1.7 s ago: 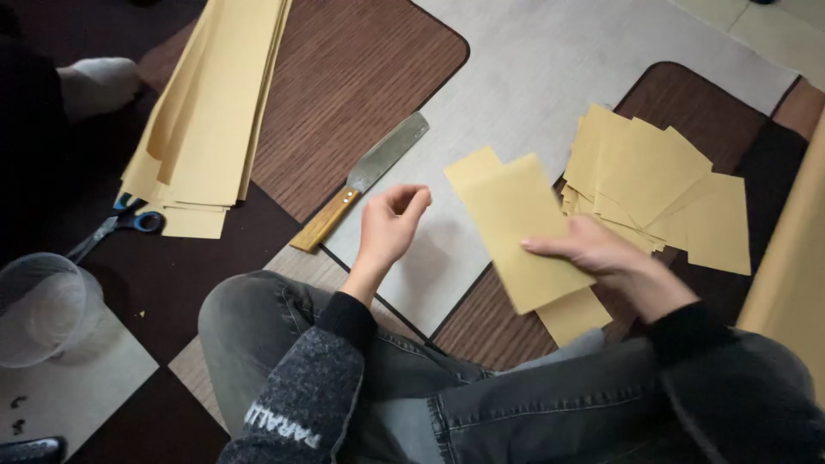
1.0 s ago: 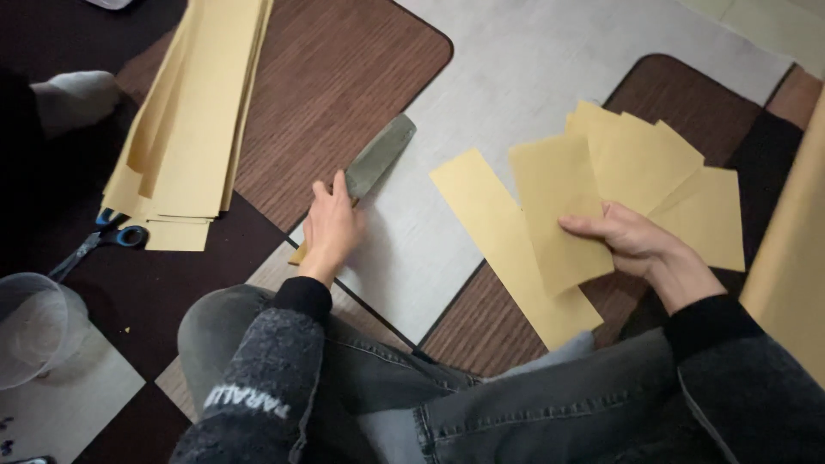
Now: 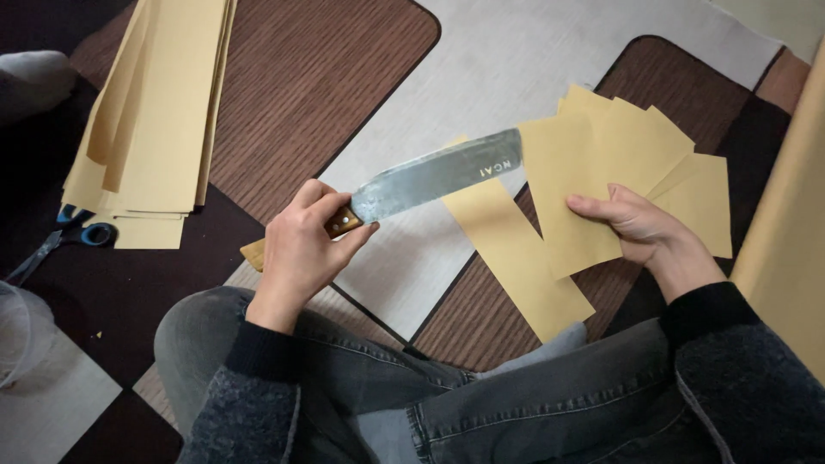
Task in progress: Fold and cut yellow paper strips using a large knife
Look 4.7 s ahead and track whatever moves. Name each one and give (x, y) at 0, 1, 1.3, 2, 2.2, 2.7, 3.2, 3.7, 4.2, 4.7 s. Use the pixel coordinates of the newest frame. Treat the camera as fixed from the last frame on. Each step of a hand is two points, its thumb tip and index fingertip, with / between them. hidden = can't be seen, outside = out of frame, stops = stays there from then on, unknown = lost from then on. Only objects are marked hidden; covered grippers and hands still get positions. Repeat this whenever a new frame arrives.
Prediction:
large knife with wooden handle: (383, 197) (415, 211) (424, 212) (404, 209) (390, 208) (424, 213) (398, 206) (425, 213) (392, 204) (424, 212)
folded yellow paper: (570, 196) (525, 213) (508, 227) (520, 221) (531, 214) (511, 231) (534, 217) (509, 233) (531, 214) (505, 237)
left hand: (369, 233)/(352, 202) (398, 243)/(386, 215) (409, 240)/(397, 216) (391, 238)/(381, 210) (380, 236)/(368, 208) (408, 243)/(397, 215) (386, 237)/(375, 207) (408, 243)/(398, 216) (380, 233)/(368, 205) (407, 242)/(398, 216)
right hand: (578, 202)/(568, 199) (526, 226)/(531, 225) (507, 242)/(515, 242) (520, 239)/(524, 235) (532, 231)/(536, 227) (511, 245)/(518, 244) (534, 232)/(538, 229) (509, 249)/(515, 245) (531, 231)/(535, 227) (506, 250)/(511, 247)

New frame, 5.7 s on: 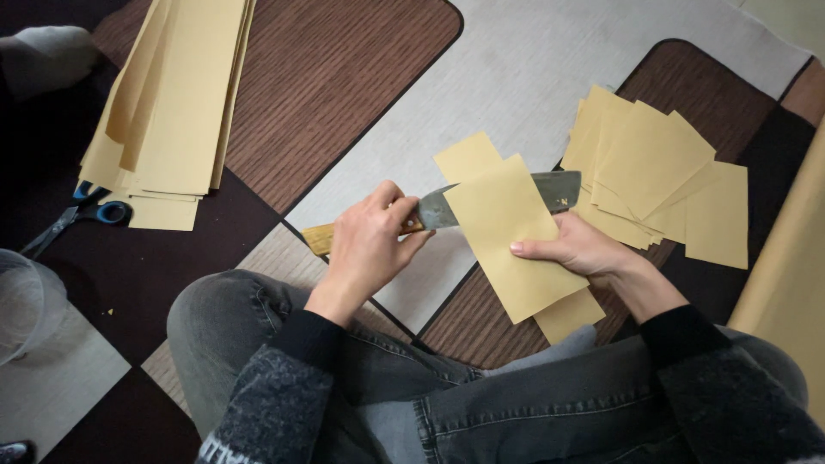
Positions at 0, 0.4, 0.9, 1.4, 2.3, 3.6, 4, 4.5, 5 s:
large knife with wooden handle: (441, 208) (416, 200) (440, 209) (417, 202) (415, 202) (418, 203) (399, 181) (348, 168) (356, 182)
folded yellow paper: (516, 238) (528, 227) (514, 244) (525, 234) (524, 239) (519, 249) (518, 256) (519, 221) (527, 207)
left hand: (420, 237)/(414, 211) (399, 226)/(391, 197) (421, 238)/(416, 210) (401, 231)/(394, 200) (399, 231)/(391, 200) (401, 232)/(393, 201) (387, 214)/(374, 187) (350, 200)/(321, 152) (388, 204)/(366, 171)
right hand: (517, 251)/(522, 245) (528, 242)/(535, 241) (516, 258)/(523, 254) (525, 249)/(531, 246) (526, 254)/(533, 252) (520, 264)/(531, 263) (520, 268)/(529, 266) (517, 236)/(526, 238) (521, 216)/(524, 217)

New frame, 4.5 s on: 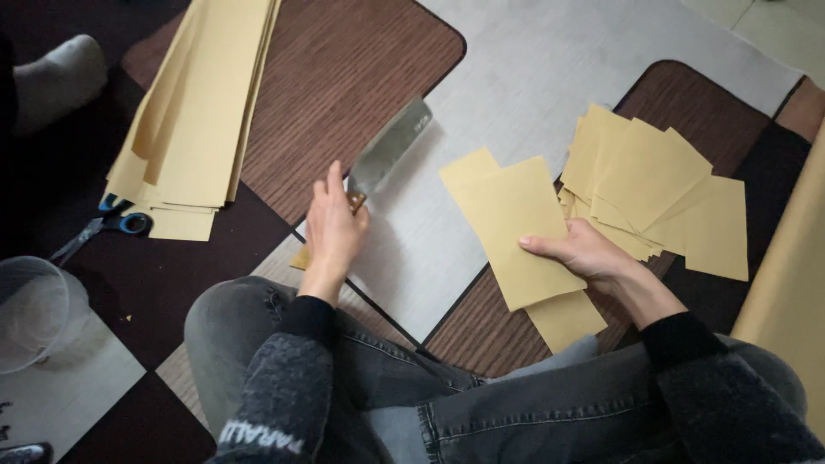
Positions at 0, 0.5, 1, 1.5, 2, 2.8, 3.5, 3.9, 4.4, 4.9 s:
large knife with wooden handle: (361, 180) (368, 195) stops
folded yellow paper: (523, 232) (529, 218) (498, 234) (466, 206) (575, 142) (654, 168) (647, 156) stops
yellow paper strip: (522, 250) (522, 250) (522, 250) (522, 250) (522, 250) (522, 250) (522, 250) (515, 249) (510, 256) (539, 196)
left hand: (362, 211)/(336, 165) (398, 216)/(377, 184) (477, 244)/(466, 257) (456, 220)/(447, 227) (457, 229)/(449, 220) (452, 234)/(445, 224) (432, 228)/(429, 191) (429, 227)/(424, 192) (431, 236)/(429, 201) (453, 205)/(435, 186)
right hand: (522, 247)/(531, 250) (526, 228)/(529, 229) (500, 245)/(501, 251) (500, 252)/(497, 245) (589, 199)/(591, 195) (677, 189)/(707, 202) (508, 252)/(546, 213) (505, 258)/(540, 216) (510, 249)/(523, 218) (550, 193)/(552, 169)

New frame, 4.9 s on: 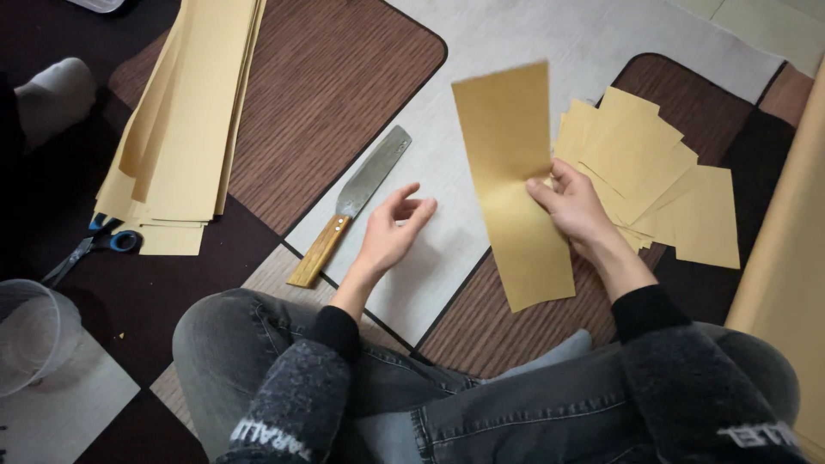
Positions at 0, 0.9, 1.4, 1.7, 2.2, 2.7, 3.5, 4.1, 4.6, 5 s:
yellow paper strip: (520, 191) (428, 184) (414, 188) (420, 225) (467, 213) (463, 227) (470, 219) stops
left hand: (435, 205)/(418, 186) (354, 146)/(356, 144) (341, 169)/(337, 161) (383, 165)/(387, 177) (478, 232)/(497, 202) (479, 263)/(495, 232) (458, 225)/(455, 188) (444, 235)/(445, 194) stops
right hand: (531, 188)/(532, 163) (503, 230)/(506, 224) (520, 207)/(524, 194) (512, 213)/(518, 208) (521, 211)/(523, 212) (517, 219)/(517, 223) (518, 216)/(522, 223) (525, 214)/(527, 218) stops

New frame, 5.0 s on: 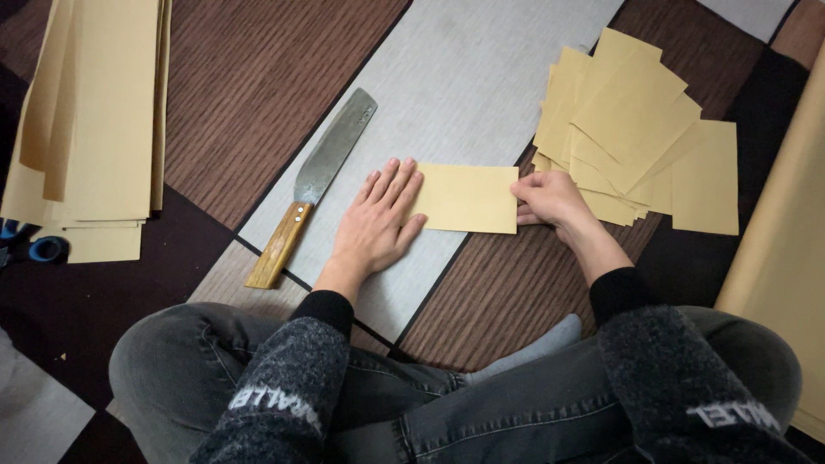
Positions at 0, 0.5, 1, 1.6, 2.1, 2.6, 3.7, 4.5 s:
left hand: (425, 219)/(421, 173) (425, 219)/(420, 173) (426, 220)/(422, 174) (425, 220)/(422, 175) (427, 223)/(422, 178) (427, 224)/(422, 178) (431, 275)/(420, 209) (425, 296)/(426, 227)
right hand: (514, 185)/(517, 188) (515, 186)/(518, 188) (515, 188)/(517, 190) (517, 195)/(517, 194) (449, 205)/(436, 185) (435, 199)/(429, 179) (433, 200)/(433, 171) (425, 208)/(413, 192)

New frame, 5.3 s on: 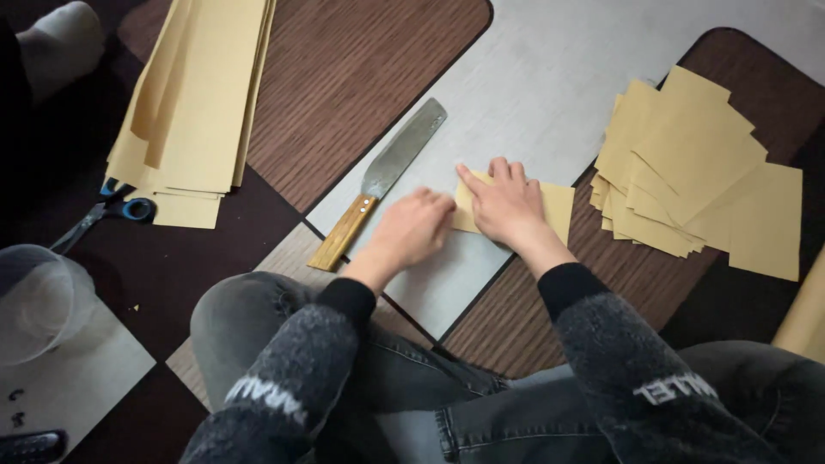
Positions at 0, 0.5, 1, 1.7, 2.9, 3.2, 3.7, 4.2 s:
yellow paper strip: (513, 209) (516, 209) (514, 202) (505, 224) (566, 171) (571, 168) (515, 210) (492, 235)
left hand: (445, 221)/(447, 215) (454, 235)/(453, 225) (447, 260)/(452, 247) (444, 208)/(453, 175) (461, 115)/(455, 97) (469, 145)/(476, 108) (452, 174)/(435, 125) (458, 205)/(453, 213)
right hand: (477, 196)/(462, 174) (476, 197)/(463, 172) (480, 194)/(483, 150) (517, 204)/(528, 196) (608, 169)/(609, 167) (614, 168)/(611, 164) (549, 190)/(552, 187) (523, 214)/(521, 202)

